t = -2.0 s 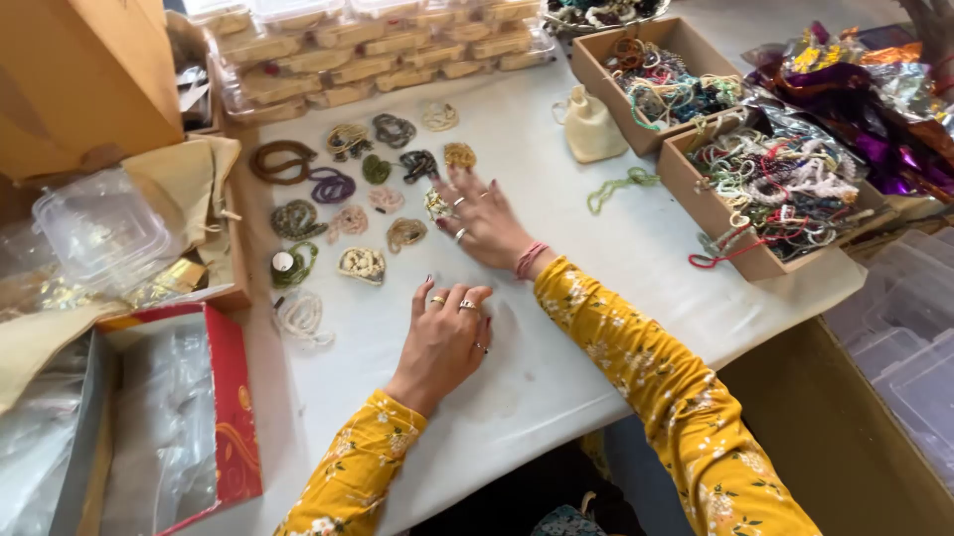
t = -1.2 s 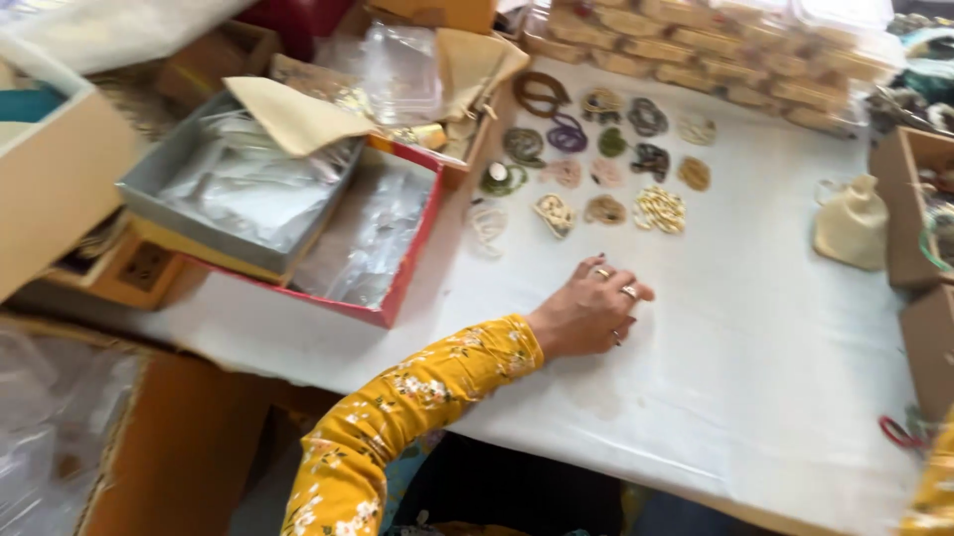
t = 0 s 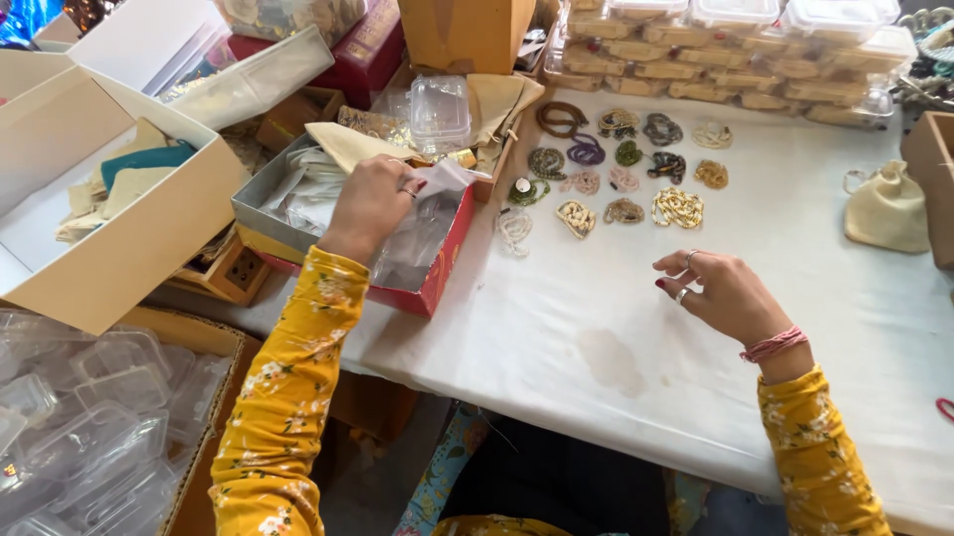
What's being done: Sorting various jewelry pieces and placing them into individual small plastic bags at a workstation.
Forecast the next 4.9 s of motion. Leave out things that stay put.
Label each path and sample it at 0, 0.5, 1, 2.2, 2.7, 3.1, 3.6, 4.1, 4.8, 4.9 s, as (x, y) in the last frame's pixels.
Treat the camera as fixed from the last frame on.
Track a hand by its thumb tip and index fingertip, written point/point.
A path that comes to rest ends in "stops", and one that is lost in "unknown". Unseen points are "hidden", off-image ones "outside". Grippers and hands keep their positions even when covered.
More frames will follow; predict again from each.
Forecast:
stack of small zip bags: (441, 182) (448, 179) (611, 262) hidden (433, 192) stops
small clear zip bag: hidden hidden hidden (723, 219) (662, 246) (649, 255) (649, 252) (645, 251) (650, 260) (644, 266)
left hand: (414, 181)/(412, 176) (433, 166)/(449, 149) (624, 245)/(616, 236) (461, 148)/(421, 101) (659, 263)/(652, 224) (647, 261)/(646, 252) (645, 259)/(638, 254) (639, 260)/(649, 231) (653, 295)/(669, 223) (650, 284)/(667, 229)
right hand: (665, 287)/(658, 268) (646, 279)/(641, 258) (631, 272)/(650, 236) (722, 229)/(715, 230) (684, 255)/(677, 247) (666, 259)/(665, 253) (661, 263)/(664, 245) (649, 265)/(655, 264) (658, 263)/(647, 257) (655, 267)/(643, 263)

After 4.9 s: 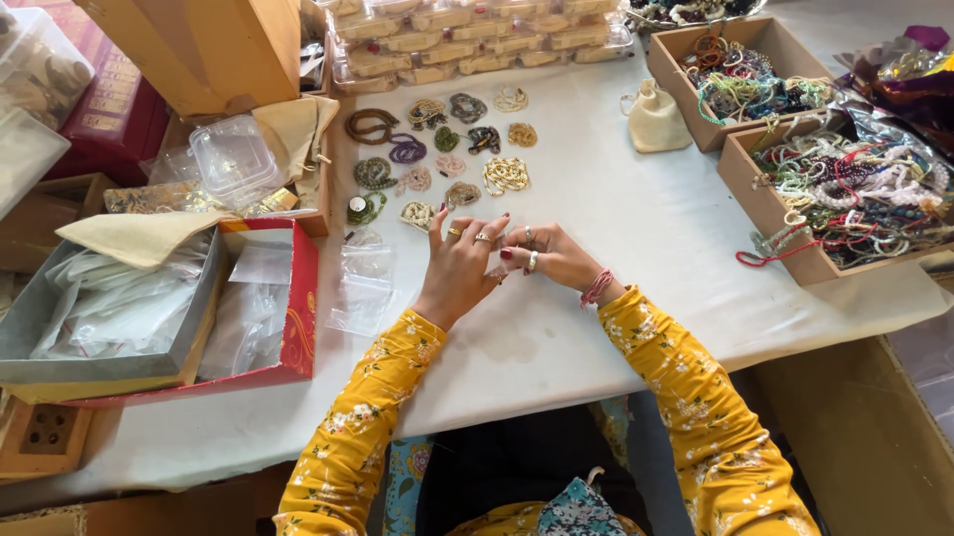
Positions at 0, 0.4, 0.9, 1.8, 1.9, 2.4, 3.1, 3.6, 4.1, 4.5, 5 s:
small clear zip bag: (499, 256) (489, 251) (405, 211) (457, 225) (463, 233) (470, 236) (470, 238) (472, 242) (473, 241) (476, 230) (469, 229)
tan bead strand: (462, 194) (462, 194) (462, 194) (505, 224) (508, 219) (479, 223) (470, 237) (473, 253) (473, 254) (477, 244) (468, 242)
left hand: (511, 270)/(505, 217) (504, 258)/(491, 214) (430, 211)/(385, 181) (483, 235)/(451, 194) (487, 241)/(457, 199) (496, 254)/(473, 210) (495, 252)/(466, 200) (477, 239)/(470, 215) (475, 240)/(479, 221) (469, 231)/(477, 212) (468, 230)/(475, 210)
right hand: (509, 254)/(498, 253) (506, 251)/(492, 252) (502, 204)/(491, 187) (506, 225)/(501, 219) (509, 216)/(504, 207) (489, 221)/(486, 205) (485, 229)/(476, 224) (489, 229)/(482, 225) (486, 224)/(482, 205) (501, 202)/(497, 187) (484, 223)/(493, 198)

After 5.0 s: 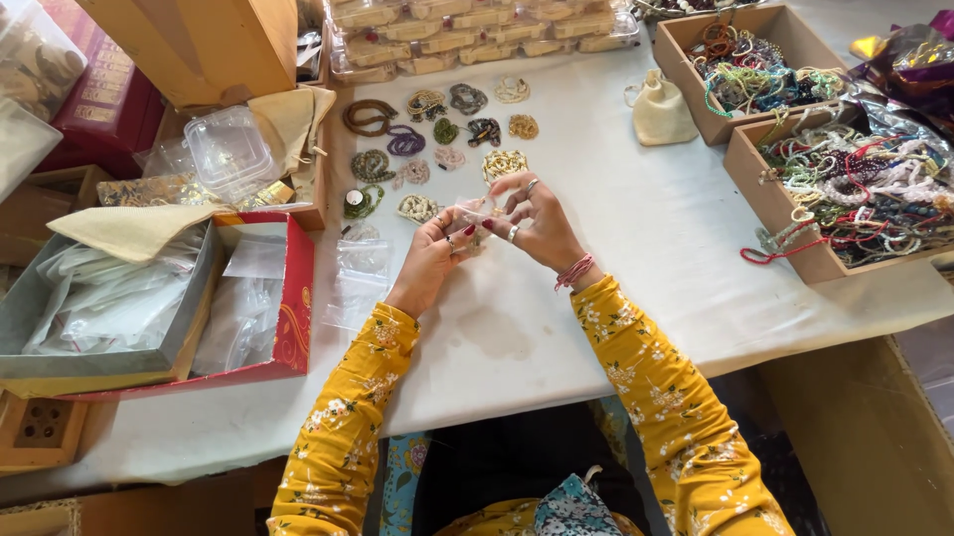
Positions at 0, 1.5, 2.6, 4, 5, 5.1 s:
small clear zip bag: (471, 228) (475, 239) (491, 234) (591, 190) (563, 167) (571, 167)
tan bead strand: (470, 243) (477, 247) (491, 240) (595, 199) (583, 186) (582, 184)
left hand: (470, 229)/(477, 208) (473, 222)/(477, 222) (473, 224)/(479, 219) (459, 221)/(461, 201) (393, 256)/(375, 244) (396, 262)/(371, 240)
right hand: (486, 223)/(496, 196) (491, 220)/(489, 208) (506, 211)/(505, 204) (605, 166)/(615, 162) (551, 178)/(556, 165) (532, 187)/(533, 178)

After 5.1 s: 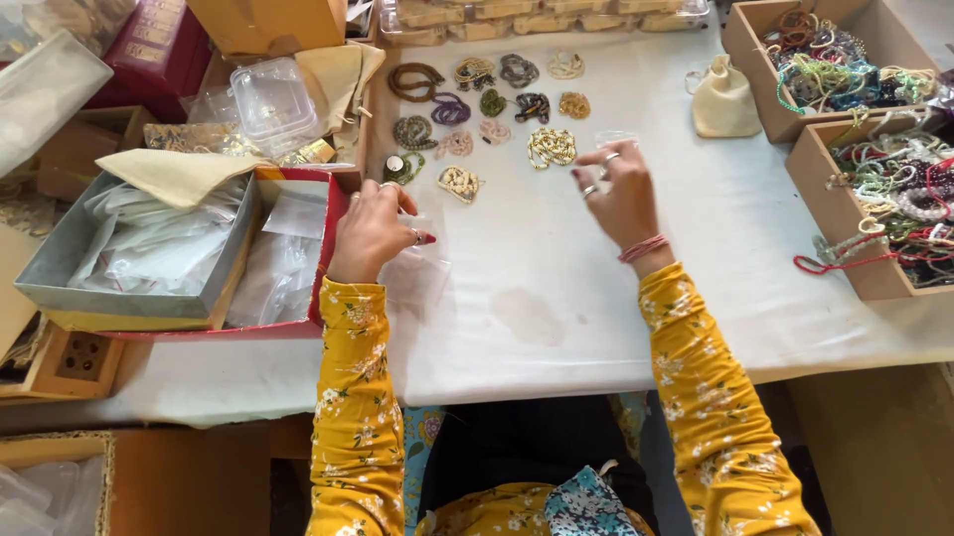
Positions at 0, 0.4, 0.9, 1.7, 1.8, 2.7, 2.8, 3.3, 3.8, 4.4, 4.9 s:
small clear zip bag: (413, 246) hidden hidden (406, 221) (405, 219) (463, 191) (505, 195) (530, 204) (516, 215) stops
left hand: (431, 239)/(406, 214) (407, 214)/(404, 210) (438, 222)/(397, 206) (404, 237)/(391, 220) (409, 231)/(387, 213) (452, 187)/(444, 179) (483, 199)/(473, 187) (510, 215)/(521, 211) (511, 214)/(512, 214) (514, 221)/(509, 213) (504, 212)/(504, 190)
right hand: (577, 171)/(579, 162) (529, 215)/(529, 206) (533, 210)/(534, 198) (528, 226)/(530, 216) (527, 224)/(529, 215) (533, 211)/(534, 168) (534, 205)/(522, 173) (530, 211)/(528, 192) (533, 211)/(528, 196) (533, 220)/(525, 211) (541, 214)/(529, 207)

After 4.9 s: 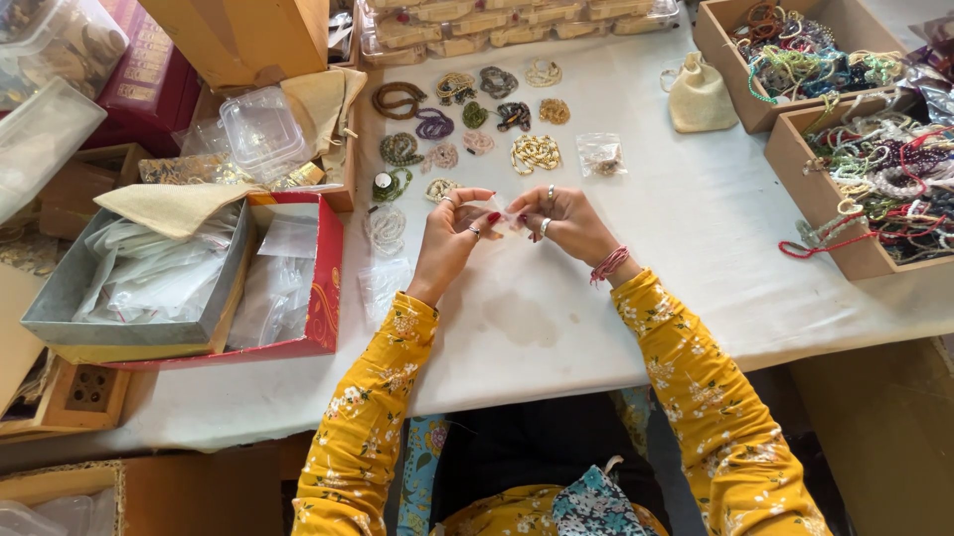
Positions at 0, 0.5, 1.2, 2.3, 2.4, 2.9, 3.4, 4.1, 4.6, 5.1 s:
small clear zip bag: (504, 223) (492, 220) (505, 227) (478, 198) (492, 209) (521, 221) (528, 233) (527, 225) stops
pale pink bead strand: (479, 141) (479, 141) (479, 141) hidden hidden (539, 216) (535, 227) (530, 237) stops
left hand: (489, 217)/(488, 195) (473, 207)/(480, 180) (512, 237)/(500, 189) (501, 202)/(452, 157) (513, 217)/(466, 169) (538, 250)/(504, 174) (545, 256)/(521, 180) (537, 233)/(503, 177) (524, 236)/(526, 209) (528, 236)/(528, 204)
right hand: (525, 218)/(514, 211) (516, 231)/(504, 224) (519, 226)/(504, 224) (522, 206)/(508, 190) (533, 215)/(519, 200) (551, 209)/(534, 196) (541, 220)/(532, 207) (541, 220)/(534, 204) (551, 196)/(546, 180) (547, 205)/(538, 209)

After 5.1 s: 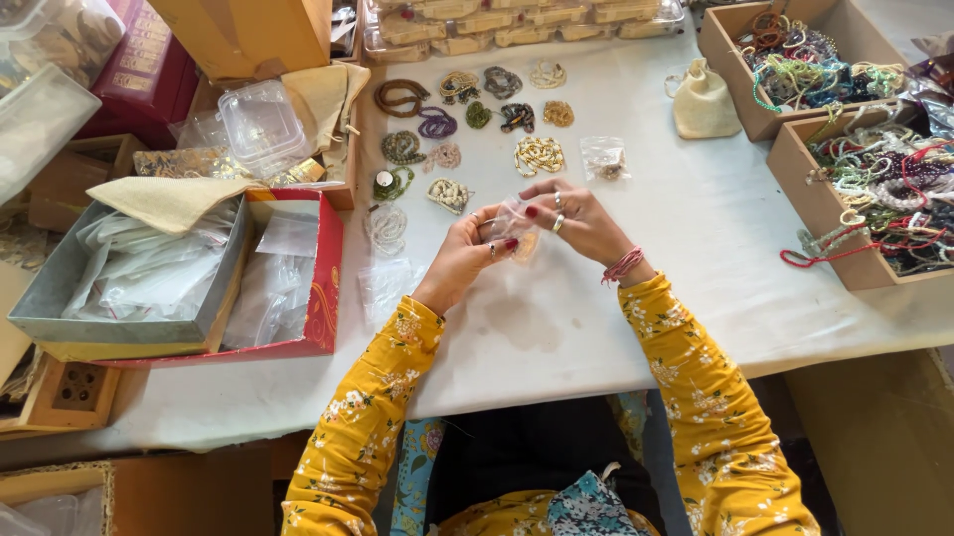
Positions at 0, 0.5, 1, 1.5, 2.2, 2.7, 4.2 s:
small clear zip bag: (516, 229) (510, 239) (516, 233) (507, 233) (594, 196) (607, 189) (620, 203)
clear zip bag: (389, 289) (389, 289) (389, 289) (389, 289) (389, 289) (422, 301) (479, 227)
pale pink bead strand: (522, 244) (511, 249) (516, 242) (508, 245) (596, 208) hidden (622, 212)
cream bead strand: (449, 195) (449, 195) (449, 195) (449, 195) (449, 195) (449, 195) (533, 208)
left hand: (514, 242)/(515, 211) (506, 228)/(514, 214) (503, 221)/(509, 221) (496, 216)/(500, 215) (418, 241)/(402, 231) (433, 284)/(427, 273) (465, 224)/(467, 211)
right hand: (532, 213)/(523, 217) (524, 226)/(520, 226) (535, 205)/(538, 187) (523, 221)/(519, 209) (602, 173)/(598, 177) (594, 186)/(599, 174) (554, 205)/(544, 194)

